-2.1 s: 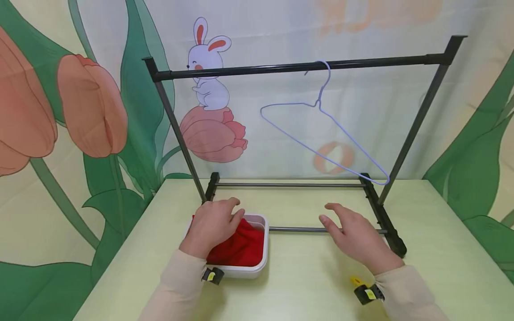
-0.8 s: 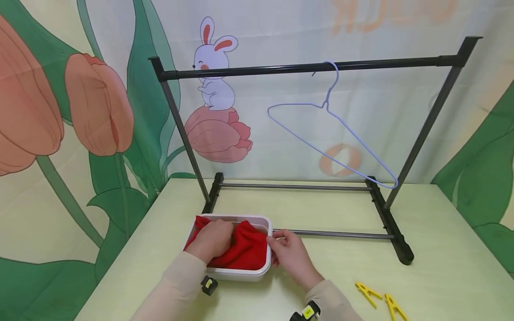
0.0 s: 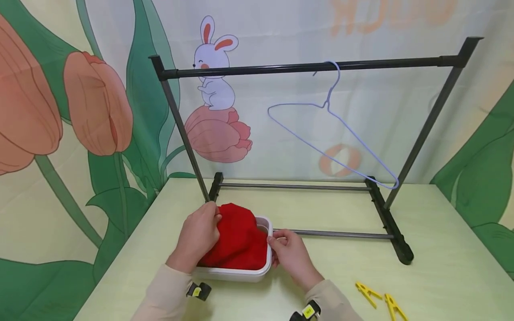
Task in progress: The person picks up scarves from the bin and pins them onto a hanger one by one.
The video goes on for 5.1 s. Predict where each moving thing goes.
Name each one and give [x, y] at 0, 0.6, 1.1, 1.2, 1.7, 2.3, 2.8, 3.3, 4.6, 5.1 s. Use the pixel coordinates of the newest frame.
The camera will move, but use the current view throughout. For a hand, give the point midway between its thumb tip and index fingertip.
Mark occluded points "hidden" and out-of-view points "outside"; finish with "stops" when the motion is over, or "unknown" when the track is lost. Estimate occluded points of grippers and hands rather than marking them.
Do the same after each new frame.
red fringed scarf: [234, 239] [232, 225] [230, 214] [229, 211] [227, 204] [229, 205] [228, 206] [229, 205] [284, 200] [304, 219]
light blue wire hanger: [329, 129] [329, 129] [329, 129] [329, 129] [329, 129] [329, 130] [330, 124] [336, 118] [298, 163] [299, 167]
left hand: [224, 215] [218, 188] [212, 170] [211, 165] [210, 150] [213, 150] [213, 153] [212, 152] [272, 141] [302, 164]
right hand: [267, 232] [267, 232] [268, 232] [268, 232] [310, 210] [363, 158] [366, 161] [375, 162] [338, 210] [339, 213]

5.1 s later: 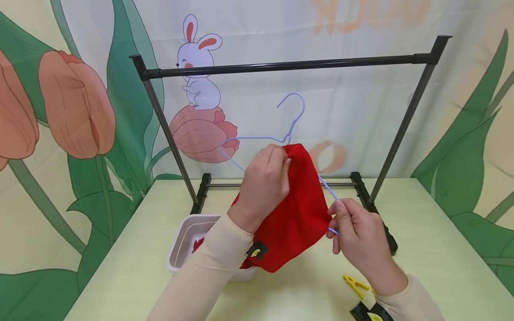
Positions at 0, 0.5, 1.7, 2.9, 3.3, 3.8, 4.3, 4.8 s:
red fringed scarf: [291, 214] [290, 223] [269, 224] [261, 226] [262, 229] [258, 221] [271, 224] [270, 233]
light blue wire hanger: [285, 164] [283, 167] [282, 167] [275, 174] [275, 176] [274, 175] [267, 177] [269, 174]
left hand: [287, 161] [294, 174] [247, 198] [245, 160] [245, 183] [261, 241] [268, 197] [287, 195]
right hand: [324, 207] [323, 208] [325, 208] [323, 217] [321, 216] [320, 215] [316, 215] [316, 212]

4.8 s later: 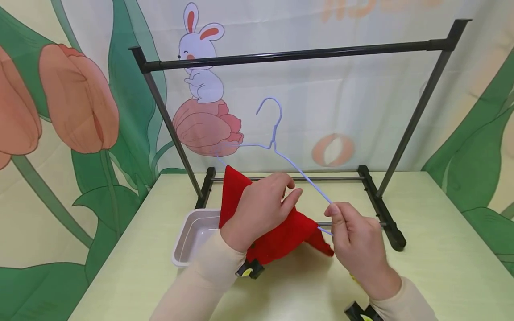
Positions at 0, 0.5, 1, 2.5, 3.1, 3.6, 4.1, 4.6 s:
red fringed scarf: [275, 230] [264, 211] [264, 216] [266, 225] [259, 226] [262, 229] [276, 243] [276, 242]
left hand: [292, 191] [281, 231] [275, 235] [287, 259] [303, 215] [316, 222] [296, 210] [291, 209]

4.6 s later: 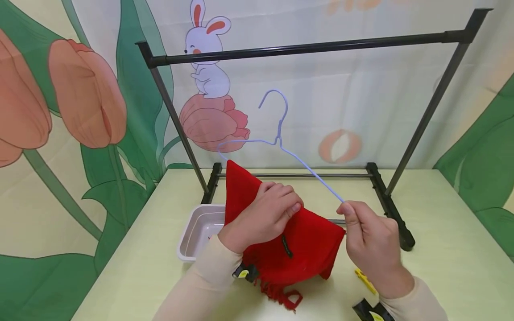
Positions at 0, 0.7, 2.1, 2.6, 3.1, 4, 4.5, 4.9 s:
red fringed scarf: [281, 239] [278, 224] [284, 230] [281, 226] [281, 228] [281, 233] [286, 228] [288, 230]
light blue wire hanger: [279, 168] [286, 164] [293, 160] [293, 159] [293, 161] [287, 164] [293, 158] [292, 162]
left hand: [296, 206] [290, 247] [246, 197] [233, 159] unknown
right hand: [333, 207] [339, 203] [347, 198] [349, 199] [350, 200] [343, 200] [351, 195] [356, 193]

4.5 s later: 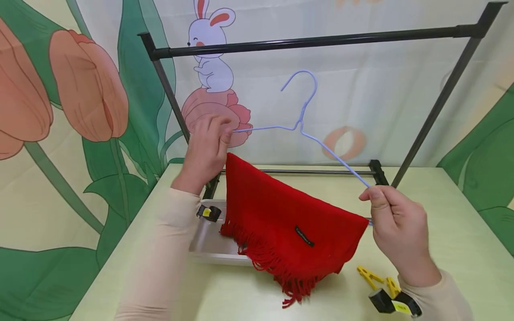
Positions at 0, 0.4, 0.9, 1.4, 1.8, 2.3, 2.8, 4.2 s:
red fringed scarf: [289, 225] [291, 227] [290, 225] [294, 214] [323, 220] [333, 221] [334, 224] [329, 233]
light blue wire hanger: [297, 154] [297, 158] [297, 150] [297, 129] [320, 127] [334, 136] [333, 143] [342, 155]
yellow clothespin: [369, 276] [369, 276] [369, 276] [369, 276] [369, 276] [377, 280] [418, 262] [262, 176]
left hand: [237, 132] [232, 150] [228, 147] [221, 137] [237, 139] [253, 150] [256, 157] [266, 164]
right hand: [356, 192] [361, 191] [370, 182] [363, 235] [355, 264] [366, 270] [410, 253] [268, 166]

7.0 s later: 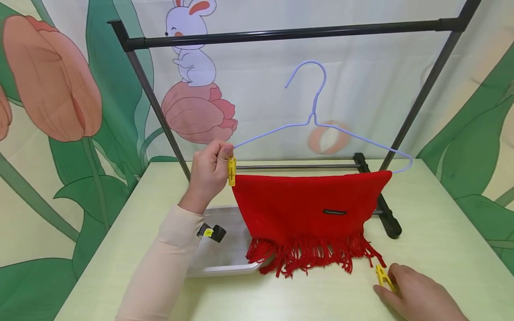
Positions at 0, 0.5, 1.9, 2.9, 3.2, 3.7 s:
yellow clothespin: [385, 278] [390, 262] [413, 177] [395, 176] [393, 176] [398, 179]
right hand: [371, 281] [381, 259] [404, 168] [386, 166] [384, 166] [405, 169]

